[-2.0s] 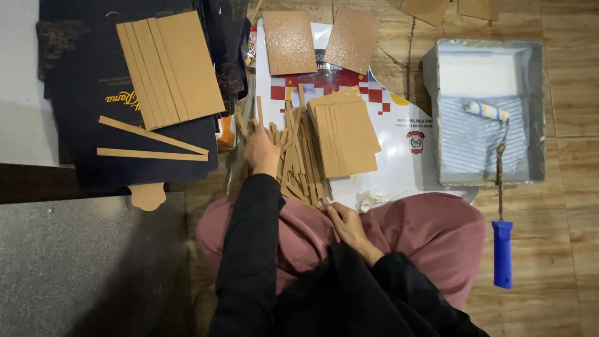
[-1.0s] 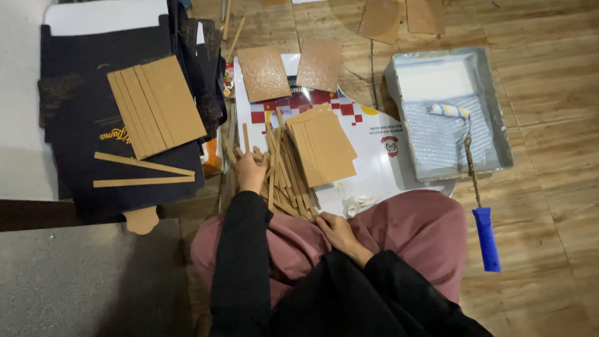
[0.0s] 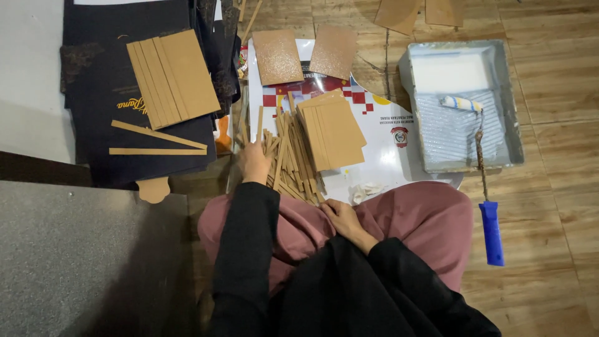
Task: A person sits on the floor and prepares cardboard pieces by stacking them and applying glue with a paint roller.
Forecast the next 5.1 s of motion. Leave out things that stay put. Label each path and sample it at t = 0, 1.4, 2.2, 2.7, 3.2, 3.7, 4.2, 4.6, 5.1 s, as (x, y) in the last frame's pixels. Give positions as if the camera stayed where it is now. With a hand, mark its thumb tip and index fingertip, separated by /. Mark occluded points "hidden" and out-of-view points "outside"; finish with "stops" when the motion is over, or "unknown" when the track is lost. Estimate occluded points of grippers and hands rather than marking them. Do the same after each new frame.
scored cardboard sheet: (333, 134) (333, 134) (333, 134) (333, 134) (332, 136) (286, 126) (259, 135) stops
bunch of thin cardboard strips: (285, 159) (275, 154) (279, 158) (272, 160) (303, 152) stops
left hand: (270, 155)/(263, 145) (267, 135)/(260, 142) (270, 153)/(257, 140) (306, 164)/(301, 149) (303, 168)/(299, 150) (237, 142)/(232, 130) (234, 138)/(234, 128) (245, 133)/(244, 123) (281, 128)/(280, 119)
right hand: (323, 204)/(320, 207) (321, 199)/(318, 198) (358, 168)/(358, 162) (362, 161)/(364, 158) (363, 158)/(364, 154) (317, 154)/(318, 149) (289, 160)/(289, 156) (287, 160)/(290, 159) (356, 90)/(353, 89)

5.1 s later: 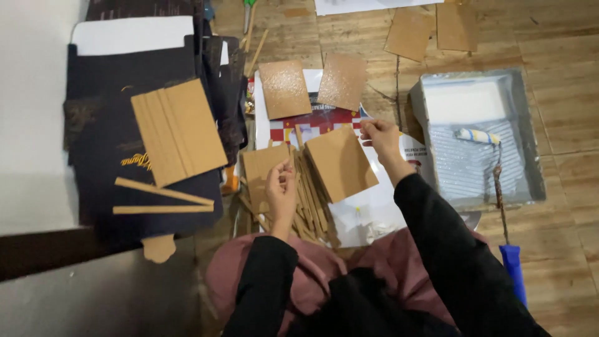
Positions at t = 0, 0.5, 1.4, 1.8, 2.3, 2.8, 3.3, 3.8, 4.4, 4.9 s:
paint roller with blue handle: (500, 204) (500, 204) (500, 204) (500, 204) (500, 204) (500, 204) (500, 204) (498, 215) (516, 214) (489, 191)
glossy brown cardboard rectangle: (342, 81) (345, 84) (364, 53) (362, 37) stops
glossy brown cardboard rectangle: (285, 89) (285, 89) (285, 89) (285, 89) (286, 93) (319, 44) (311, 30) stops
left hand: (289, 173)/(287, 163) (329, 108)/(318, 92) (329, 94)/(311, 78) (284, 115)/(267, 106) (281, 121)/(266, 116) (290, 108)/(278, 99) (288, 161)/(281, 144) (332, 217)/(328, 223) stops
right hand: (366, 125)/(363, 124) (364, 116)/(361, 114) (388, 78)/(390, 76) (363, 87)/(360, 83) (315, 110)/(317, 107) (352, 72)/(355, 66) (389, 99)/(387, 92) (493, 223)/(511, 213) (515, 227)/(518, 206) (493, 205)/(483, 182)

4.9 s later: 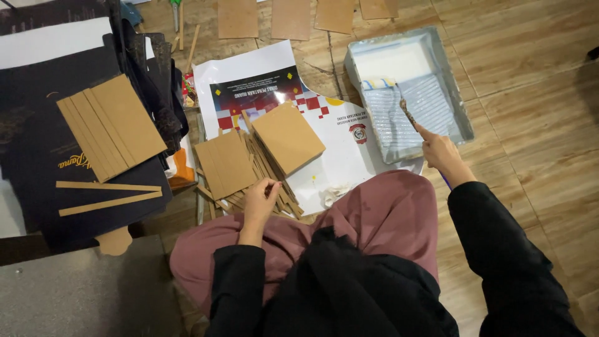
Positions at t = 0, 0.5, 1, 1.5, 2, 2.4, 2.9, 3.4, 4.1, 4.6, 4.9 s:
paint roller with blue handle: (421, 133) (453, 160) (412, 162) (351, 182) (345, 189) (343, 193) (351, 197) (352, 202) (351, 208) (344, 206) (346, 192)
left hand: (278, 184)/(279, 188) (280, 181)/(281, 186) (280, 182)/(283, 184) (285, 185)/(283, 190) (282, 184)/(285, 185) (287, 185)/(282, 191) (283, 188)/(285, 189) (282, 191)/(285, 193) (287, 192)/(289, 192) (286, 185)/(287, 193) (289, 173)/(288, 188)
right hand: (425, 144)/(414, 126) (480, 181)/(452, 157) (417, 181)/(407, 154) (363, 206)/(354, 176) (353, 213)/(345, 180) (352, 217)/(343, 185) (360, 222)/(353, 187) (361, 229)/(353, 195) (362, 236)/(354, 201) (354, 233)/(346, 197) (353, 219)/(344, 183)

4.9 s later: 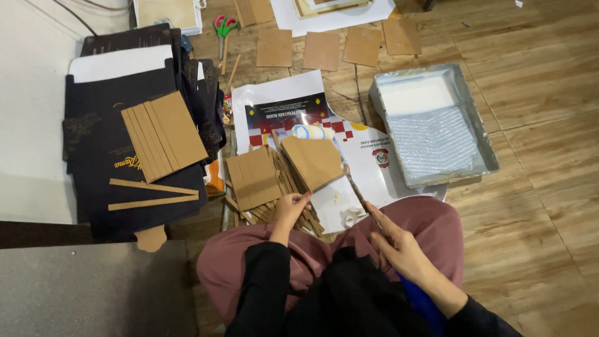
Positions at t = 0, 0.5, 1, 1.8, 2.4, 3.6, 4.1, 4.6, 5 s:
paint roller with blue handle: (369, 210) (357, 204) (348, 199) (353, 201) (342, 191) (341, 177) (366, 209) (383, 236) (390, 206)
left hand: (311, 191)/(310, 206) (310, 201)/(305, 206) (327, 113)/(334, 67) (308, 198)/(289, 176) (307, 189)/(308, 196) (308, 192)/(309, 196) (262, 194)/(270, 193) (276, 194)/(274, 191) (313, 192)/(302, 189)
right hand: (374, 236)/(367, 201) (364, 229)/(360, 201) (356, 225)/(352, 198) (362, 223)/(354, 197) (355, 213)/(340, 191) (361, 203)/(339, 178) (383, 250)/(365, 211) (412, 273)/(387, 237) (413, 236)/(391, 210)

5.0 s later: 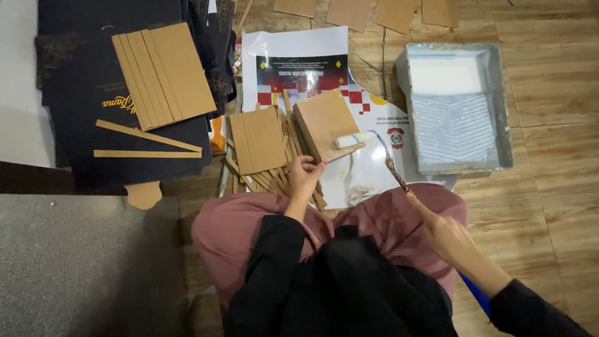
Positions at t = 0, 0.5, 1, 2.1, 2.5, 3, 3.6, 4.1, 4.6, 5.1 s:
paint roller with blue handle: (408, 192) (386, 149) (415, 214) (366, 145) (357, 156) (379, 200) (435, 197) (461, 174) (458, 168) (458, 168)
left hand: (324, 165)/(312, 160) (322, 165)/(312, 162) (319, 161)/(313, 161) (317, 164)/(309, 159) (310, 164)/(305, 159) (275, 162)/(276, 160) (286, 160)/(284, 155) (311, 156)/(307, 146) (315, 159)/(310, 149) (325, 164)/(308, 149)
right hand: (427, 226)/(408, 196) (403, 175)/(385, 147) (443, 251)/(417, 212) (381, 171)/(366, 145) (374, 188)/(356, 158) (395, 239)/(380, 199) (461, 226)/(444, 196) (470, 182)/(470, 174) (366, 148)/(362, 142) (365, 148)/(363, 143)

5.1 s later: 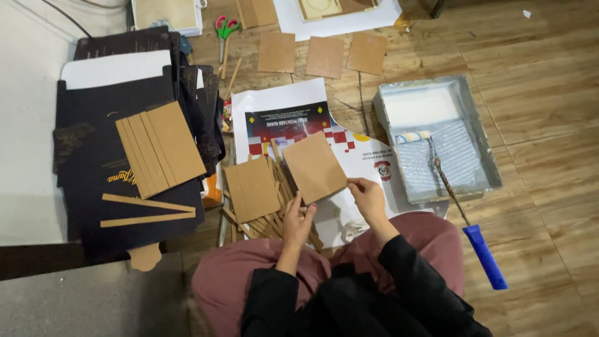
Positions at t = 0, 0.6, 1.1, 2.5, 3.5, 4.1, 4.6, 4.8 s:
paint roller with blue handle: (449, 192) (449, 192) (449, 192) (456, 197) (449, 169) (486, 214) (397, 222) (377, 228)
plain brown cardboard rectangle: (315, 168) (338, 163) (450, 16) (416, 51) stops
left hand: (314, 206)/(298, 193) (304, 201)/(302, 189) (294, 193)/(297, 184) (305, 207)/(303, 206) (307, 206)/(300, 213) (304, 206)/(303, 206) (288, 201)/(289, 201) (294, 201)/(292, 208)
right hand: (351, 186)/(348, 181) (372, 189)/(371, 184) (479, 61)/(477, 54) (457, 215)/(472, 222) (459, 189)/(450, 170) (512, 239)/(492, 216) (409, 254)/(400, 226) (395, 263)/(383, 231)

